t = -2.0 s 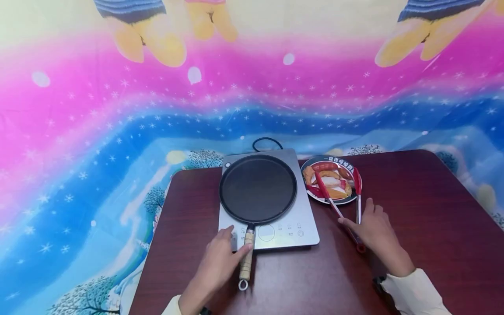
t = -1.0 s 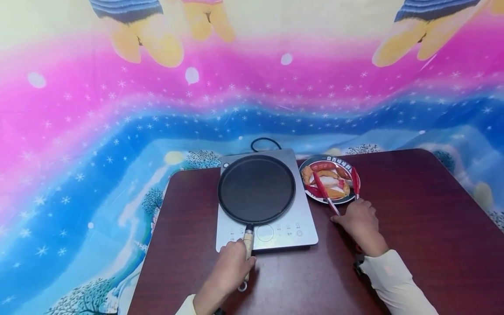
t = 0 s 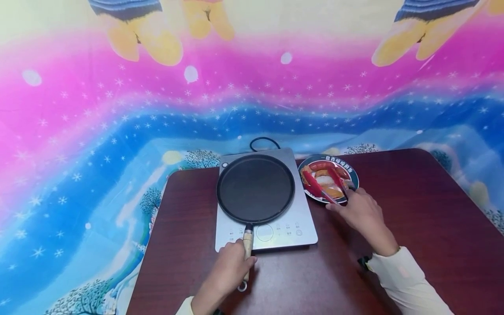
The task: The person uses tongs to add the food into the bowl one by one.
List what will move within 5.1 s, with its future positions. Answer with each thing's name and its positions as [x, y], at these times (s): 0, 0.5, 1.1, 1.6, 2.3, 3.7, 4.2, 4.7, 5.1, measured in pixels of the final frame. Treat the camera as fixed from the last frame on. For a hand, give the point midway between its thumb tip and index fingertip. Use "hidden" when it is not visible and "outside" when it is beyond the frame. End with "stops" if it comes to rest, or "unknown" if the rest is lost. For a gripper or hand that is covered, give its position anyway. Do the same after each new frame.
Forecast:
red-tipped metal tongs: [332, 190] [322, 184] [316, 180] [316, 179] [310, 166] [258, 165] [254, 165] stops
small orange chicken drumstick: [304, 172] [304, 172] [304, 172] [305, 169] [296, 156] [248, 160] [244, 160] stops
right hand: [341, 200] [333, 200] [326, 195] [328, 192] [323, 182] [270, 176] [266, 176] stops

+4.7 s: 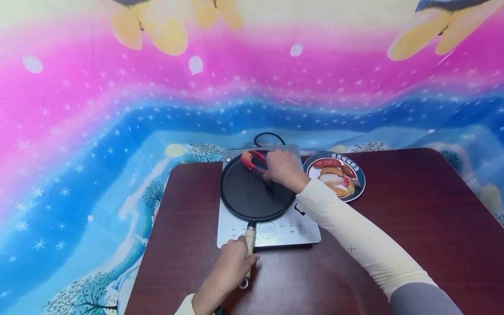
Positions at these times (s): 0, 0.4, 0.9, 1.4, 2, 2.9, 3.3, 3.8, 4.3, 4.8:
red-tipped metal tongs: [257, 163] [256, 164] [255, 165] [255, 166] [275, 161] [342, 178] [348, 195] [343, 194] stops
right hand: [269, 174] [269, 175] [267, 175] [267, 178] [291, 167] [358, 185] [368, 210] [362, 209] [357, 211] [357, 212]

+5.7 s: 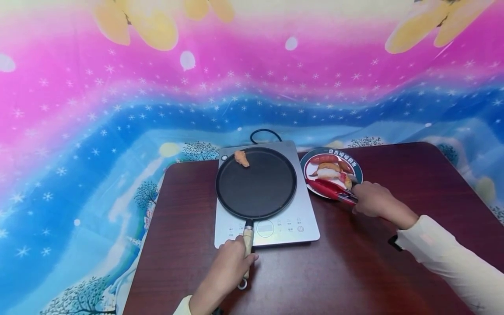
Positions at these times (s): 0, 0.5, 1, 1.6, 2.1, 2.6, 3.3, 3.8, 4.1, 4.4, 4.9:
red-tipped metal tongs: [338, 192] [339, 181] [316, 169] [286, 163] [271, 162] [264, 162] [263, 163] [264, 162] [267, 162] [274, 162] [321, 159]
dark red meat slice: [317, 185] [316, 173] [294, 159] [270, 157] [261, 157] [256, 157] stops
right hand: [356, 207] [357, 198] [336, 186] [306, 177] [288, 175] [280, 174] [279, 174] [281, 175] [283, 175] [291, 176] [333, 169]

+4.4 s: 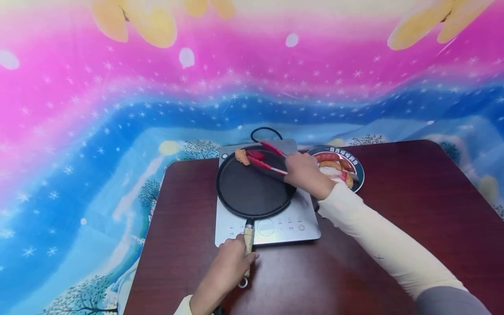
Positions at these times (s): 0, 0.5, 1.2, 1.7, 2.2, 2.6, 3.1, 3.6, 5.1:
red-tipped metal tongs: [274, 160] [322, 158] [362, 174] [358, 172] [354, 172] [353, 173] [355, 172] [352, 167] [288, 153]
white shrimp with pink tail: [332, 171] [332, 171] [332, 171] [332, 171] [332, 171] [329, 170] [329, 168] [324, 163] [275, 152]
right hand: [292, 174] [335, 167] [374, 177] [370, 176] [365, 176] [366, 176] [368, 176] [363, 172] [303, 163]

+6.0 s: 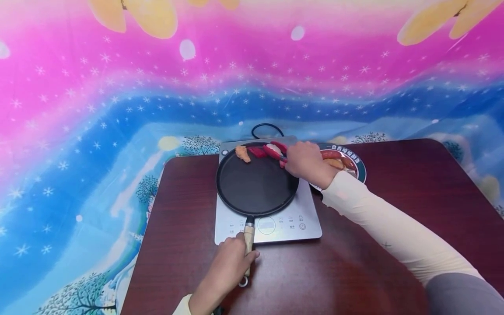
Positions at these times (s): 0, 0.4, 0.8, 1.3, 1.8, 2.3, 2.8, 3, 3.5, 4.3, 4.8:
red-tipped metal tongs: [279, 153] [277, 154] [280, 156] [281, 156] [296, 150] [337, 165] [361, 182] [363, 183] [363, 183] [360, 182] [358, 183]
right hand: [292, 165] [291, 168] [296, 170] [296, 170] [313, 168] [351, 176] [377, 192] [379, 192] [381, 190] [376, 192] [373, 192]

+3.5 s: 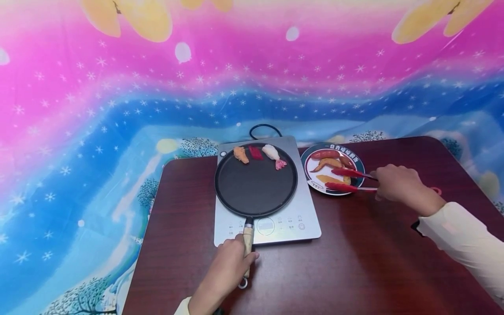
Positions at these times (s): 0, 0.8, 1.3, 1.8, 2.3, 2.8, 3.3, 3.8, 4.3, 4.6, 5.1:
red-tipped metal tongs: [361, 182] [358, 181] [356, 182] [357, 181] [353, 175] [338, 170] [293, 169] [260, 172] [246, 172] [243, 173] [241, 174]
golden yellow chicken wing piece: [331, 180] [331, 180] [328, 177] [328, 175] [326, 169] [307, 163] [265, 165] [243, 169] [235, 170] stops
right hand: [379, 189] [374, 190] [371, 191] [372, 192] [369, 184] [353, 174] [311, 176] [280, 178] [264, 177] [259, 178] [257, 180]

